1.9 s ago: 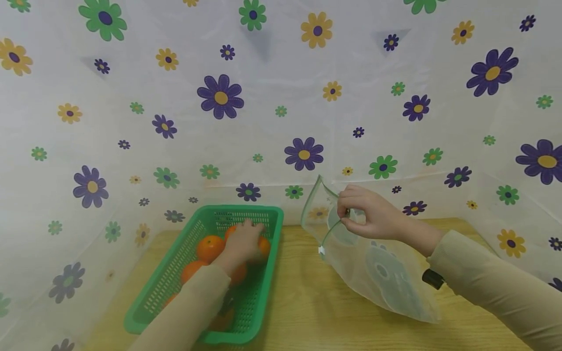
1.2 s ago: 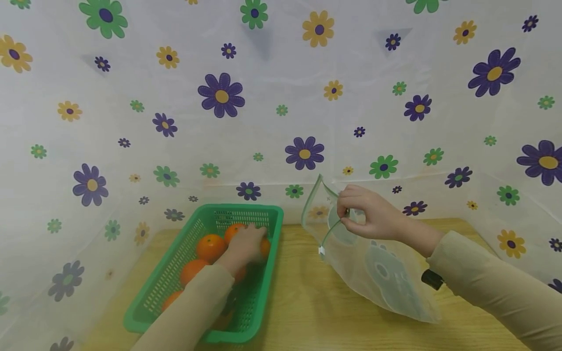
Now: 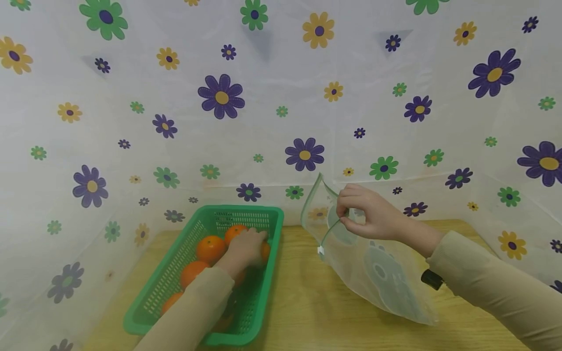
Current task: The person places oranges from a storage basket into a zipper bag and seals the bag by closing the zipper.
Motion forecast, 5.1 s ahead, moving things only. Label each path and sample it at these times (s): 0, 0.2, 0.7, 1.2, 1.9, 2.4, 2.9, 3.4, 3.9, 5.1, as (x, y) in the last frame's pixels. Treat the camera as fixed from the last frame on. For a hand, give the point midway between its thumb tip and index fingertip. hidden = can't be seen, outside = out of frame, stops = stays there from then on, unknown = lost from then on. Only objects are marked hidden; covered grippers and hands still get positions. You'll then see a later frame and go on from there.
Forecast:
orange: (261, 252) (261, 252) (261, 251) (260, 247) (258, 241) (261, 235) (264, 229) (271, 223) (279, 212) (303, 212)
left hand: (256, 246) (256, 246) (256, 244) (257, 241) (257, 236) (258, 231) (261, 226) (269, 220) (276, 210) (301, 210)

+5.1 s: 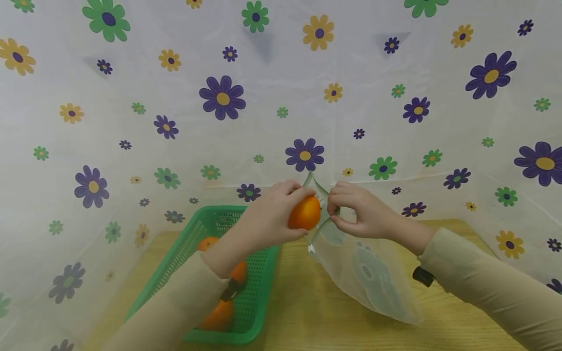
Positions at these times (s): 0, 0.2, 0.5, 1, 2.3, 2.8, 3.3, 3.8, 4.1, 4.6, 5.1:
orange: (304, 212) (306, 213) (307, 215) (309, 217) (375, 249) stops
left hand: (301, 210) (302, 212) (303, 213) (305, 216) (286, 212) (275, 217) (265, 226) (255, 234) (251, 240) (241, 249) (238, 257)

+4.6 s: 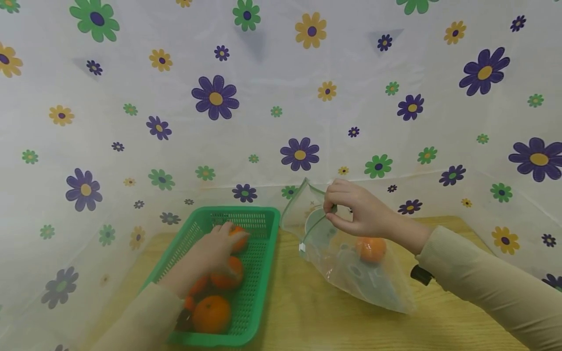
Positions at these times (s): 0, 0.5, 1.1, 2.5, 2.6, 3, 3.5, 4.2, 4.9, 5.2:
orange: (227, 273) (227, 273) (228, 272) (229, 273) (229, 273) (229, 273) (229, 273) (231, 271) (234, 257) (233, 250)
left hand: (236, 250) (234, 258) (233, 262) (233, 263) (234, 263) (234, 262) (234, 262) (234, 262) (236, 252) (236, 245)

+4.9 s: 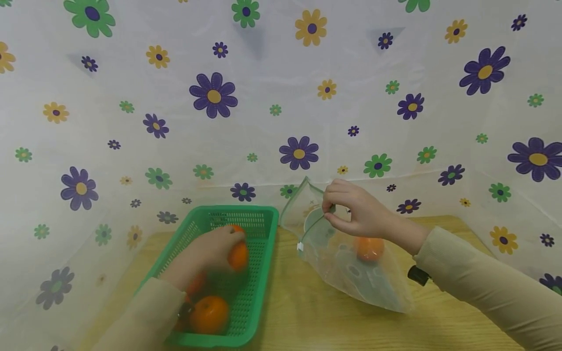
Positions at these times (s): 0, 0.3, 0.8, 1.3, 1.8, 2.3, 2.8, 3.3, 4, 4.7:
orange: (233, 256) (232, 250) (238, 242) (243, 236) (253, 230) (261, 222) (272, 219) (284, 217) (293, 222) (297, 227)
left hand: (234, 252) (234, 245) (239, 238) (242, 233) (251, 227) (261, 219) (270, 218) (281, 215) (289, 220) (294, 225)

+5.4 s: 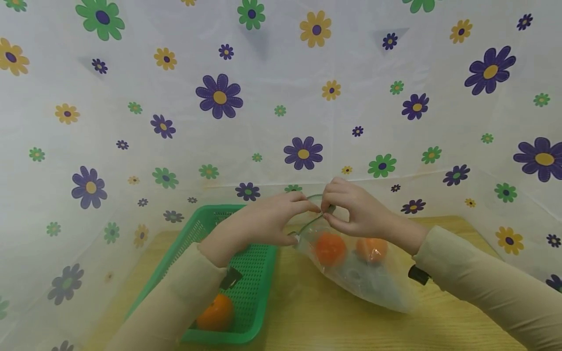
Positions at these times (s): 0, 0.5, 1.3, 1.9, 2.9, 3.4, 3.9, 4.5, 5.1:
left hand: (299, 224) (292, 223) (268, 224) (256, 223) (243, 224) (241, 225) (239, 225) (239, 227) (239, 231)

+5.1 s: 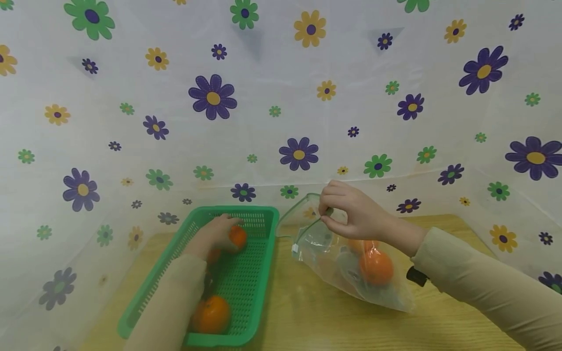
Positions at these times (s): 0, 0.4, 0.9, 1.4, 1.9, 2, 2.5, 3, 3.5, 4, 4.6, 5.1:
orange: (234, 239) (235, 237) (235, 239) (236, 241) (237, 242) (237, 242) (238, 244) (241, 245) (247, 242) (251, 234) (255, 230) (257, 228)
left hand: (235, 232) (235, 234) (235, 233) (236, 233) (236, 236) (237, 237) (239, 238) (241, 239) (245, 236) (248, 232) (250, 228) (253, 225)

